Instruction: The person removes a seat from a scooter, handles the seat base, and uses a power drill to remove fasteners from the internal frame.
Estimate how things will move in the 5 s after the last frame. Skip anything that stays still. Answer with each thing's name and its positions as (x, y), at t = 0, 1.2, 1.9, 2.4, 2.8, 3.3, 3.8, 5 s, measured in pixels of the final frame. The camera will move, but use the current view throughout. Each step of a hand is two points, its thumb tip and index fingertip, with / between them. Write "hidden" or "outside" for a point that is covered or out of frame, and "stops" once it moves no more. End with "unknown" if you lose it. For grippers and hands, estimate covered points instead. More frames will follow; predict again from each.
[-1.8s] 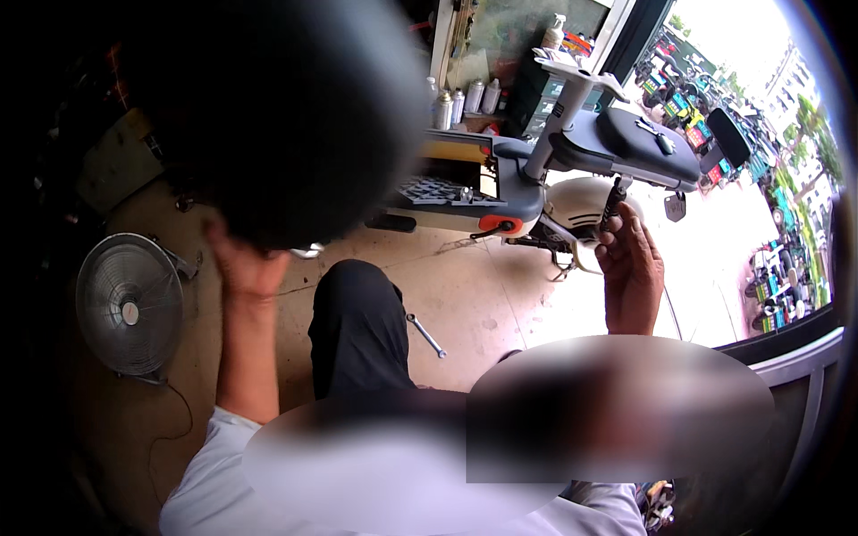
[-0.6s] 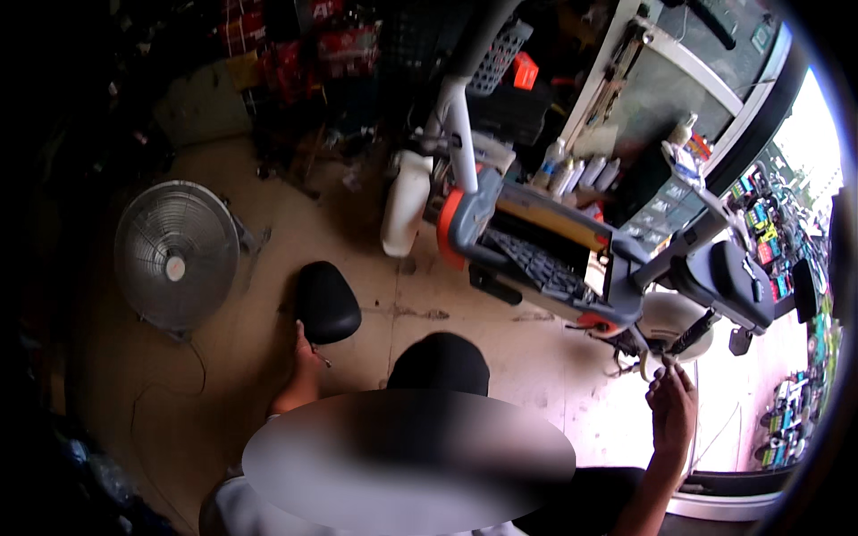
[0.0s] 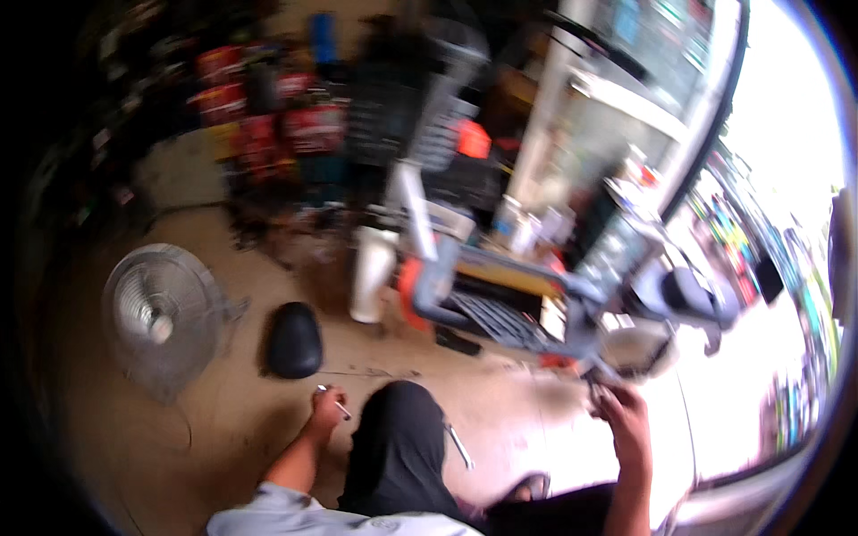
metal socket wrench: (335, 403) (536, 373) (527, 370) (502, 386) (450, 435) (471, 435) hidden (541, 435)
silver combination wrench: (460, 446) (460, 446) (460, 446) (460, 446) (460, 446) (476, 428) (539, 420) (537, 433)
left hand: (328, 388)/(329, 387) (553, 359)/(556, 362) (537, 355)/(545, 359) (527, 377)/(520, 364) (536, 399)/(540, 376) (521, 419)/(536, 391) (519, 400)/(532, 375) (480, 450)/(482, 441)
right hand: (599, 389)/(593, 383) (606, 397)/(614, 381) (662, 313)/(663, 306) (486, 407)/(477, 404) (451, 444)/(452, 442) (477, 444)/(477, 444) (556, 406)/(561, 406) (525, 477)/(523, 464)

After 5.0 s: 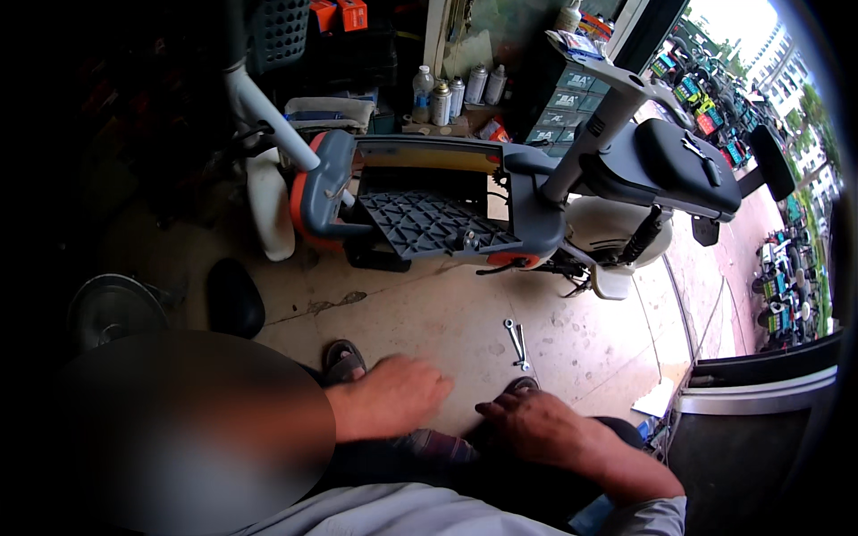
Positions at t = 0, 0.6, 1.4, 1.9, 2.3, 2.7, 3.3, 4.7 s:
left hand: (431, 405)/(432, 394) (441, 395)/(438, 387) outside/(385, 521) outside/(355, 529) (184, 474)/(197, 450) (190, 515)/(195, 506) (147, 531)/(151, 528) (125, 112)/(128, 119)
right hand: (495, 430)/(492, 413) (489, 388)/(491, 370) (482, 521)/(480, 520) (596, 457)/(593, 452) outside unknown

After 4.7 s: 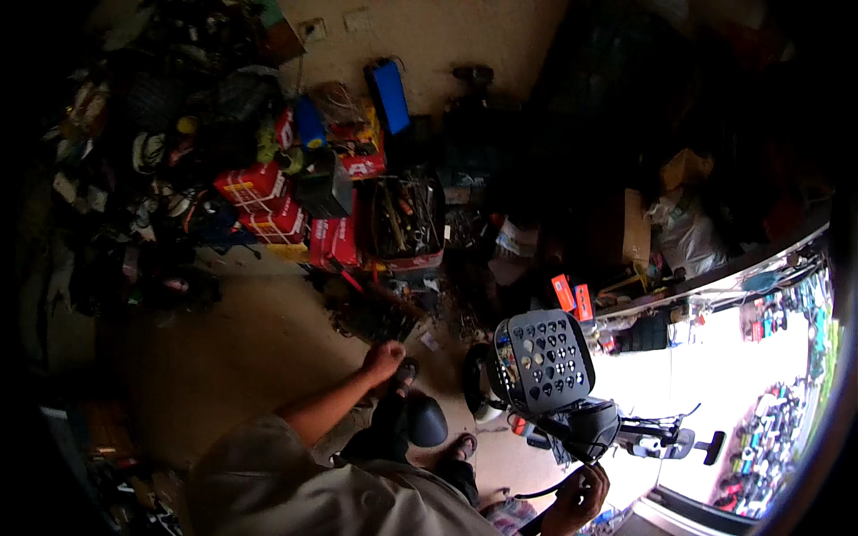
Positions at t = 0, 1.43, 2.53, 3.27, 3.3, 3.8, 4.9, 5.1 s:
red and black cordless drill: (471, 76) (471, 76) (455, 74) (424, 82) (426, 83) (392, 138) outside outside
left hand: (404, 352)/(402, 352) (462, 127)/(457, 112) (440, 81)/(432, 73) (406, 84)/(400, 79) (407, 86)/(400, 81) (373, 143)/(365, 127) (446, 529)/(469, 520) outside/(488, 528)
right hand: (582, 478)/(592, 466) (580, 502)/(578, 494) (578, 503)/(590, 497) (591, 490)/(590, 488) (590, 490)/(589, 489) (591, 476)/(588, 474) outside/(495, 532) outside/(479, 526)

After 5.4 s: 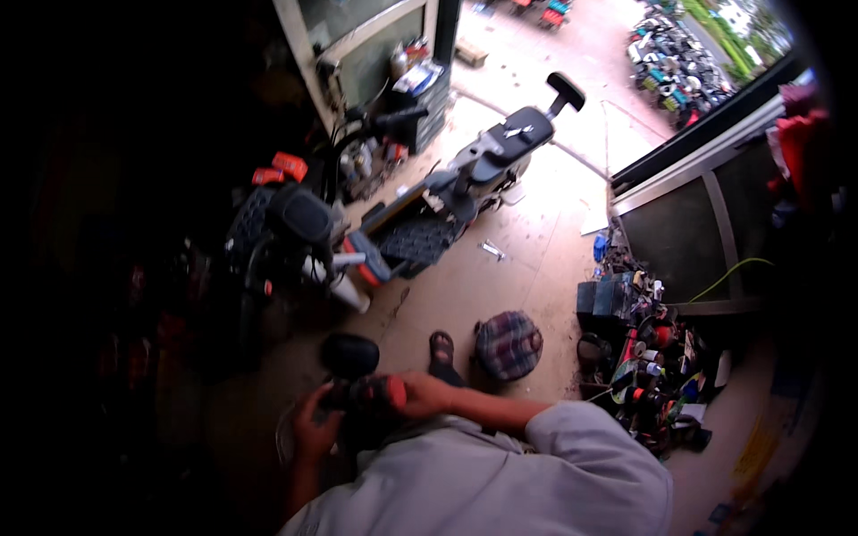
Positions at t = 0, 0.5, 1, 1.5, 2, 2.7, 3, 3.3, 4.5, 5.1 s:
red and black cordless drill: (369, 395) (408, 382) (453, 331) (476, 271) (475, 283) (489, 280) (496, 232) (490, 236) stops
left hand: (339, 414)/(327, 388) (411, 446)/(393, 436) (467, 442)/(465, 437) (545, 382)/(547, 385) (457, 256)/(446, 247) (432, 251)/(425, 246) (441, 249)/(432, 240) (447, 244)/(436, 232) stops
right hand: (383, 408)/(365, 387) (428, 392)/(414, 366) (471, 342)/(454, 318) (492, 286)/(473, 276) (484, 285)/(474, 280) (496, 283)/(484, 274) (493, 246)/(492, 239) (488, 250)/(485, 243) stops

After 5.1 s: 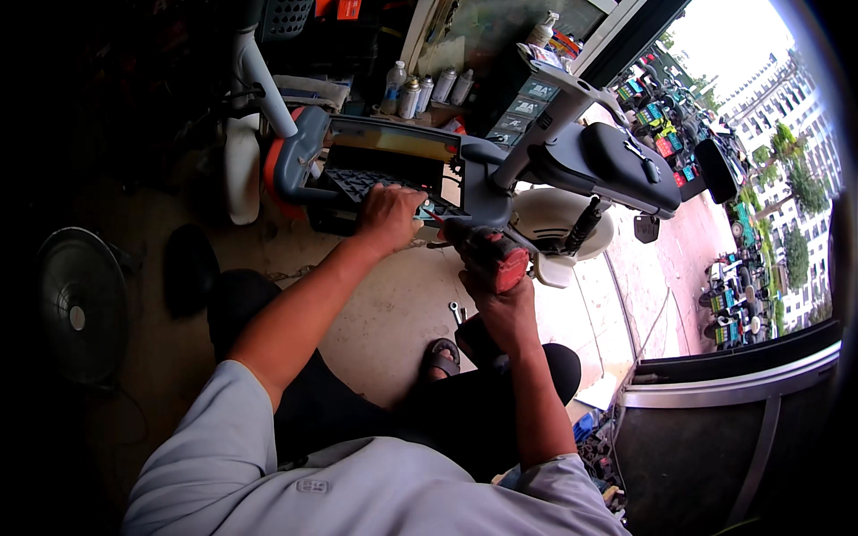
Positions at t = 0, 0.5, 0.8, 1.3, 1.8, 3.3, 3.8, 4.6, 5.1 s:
left hand: (418, 222)/(423, 199) (417, 226)/(422, 199) (415, 223)/(418, 194) (415, 213)/(423, 198) (417, 214)/(423, 202) (414, 226)/(421, 193) (415, 223)/(420, 197) (400, 215)/(413, 192) (409, 215)/(420, 204)

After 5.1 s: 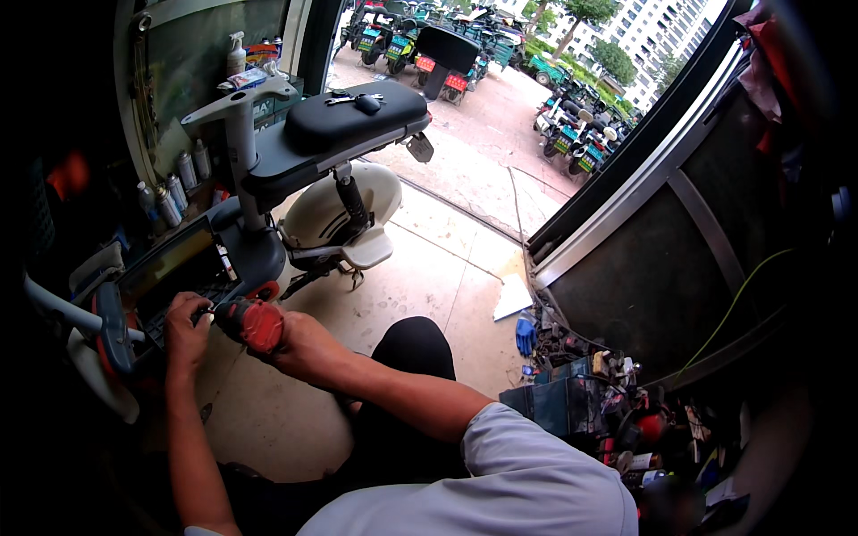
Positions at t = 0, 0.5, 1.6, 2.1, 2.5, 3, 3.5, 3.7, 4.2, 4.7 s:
red and black cordless drill: (252, 323) (263, 317) (252, 388) (260, 389) (246, 394) stops
ribbed black plastic cover panel: (172, 319) (172, 323) (177, 317) (157, 322) (158, 330) (119, 345) stops
small metal lock latch: (204, 312) (205, 310) hidden (185, 305) (201, 300) (205, 291) (193, 295) (188, 296) (181, 294) (161, 300)
left hand: (206, 319)/(205, 304) (211, 314)/(205, 305) (154, 331)/(154, 311) (190, 300)/(184, 294) (208, 302)/(201, 295) (193, 286)/(196, 287) (182, 278)/(192, 282) (171, 285)/(186, 283) (162, 284)/(176, 275) (142, 288)/(153, 277)
right hand: (255, 353)/(252, 320) (266, 345)/(264, 321) (266, 397)/(267, 387) (283, 400)/(281, 384) (240, 308)/(237, 294) (231, 302)/(231, 302) (199, 306)/(195, 278) (195, 296)/(197, 285) (208, 308)/(198, 302) (200, 302)/(198, 299)

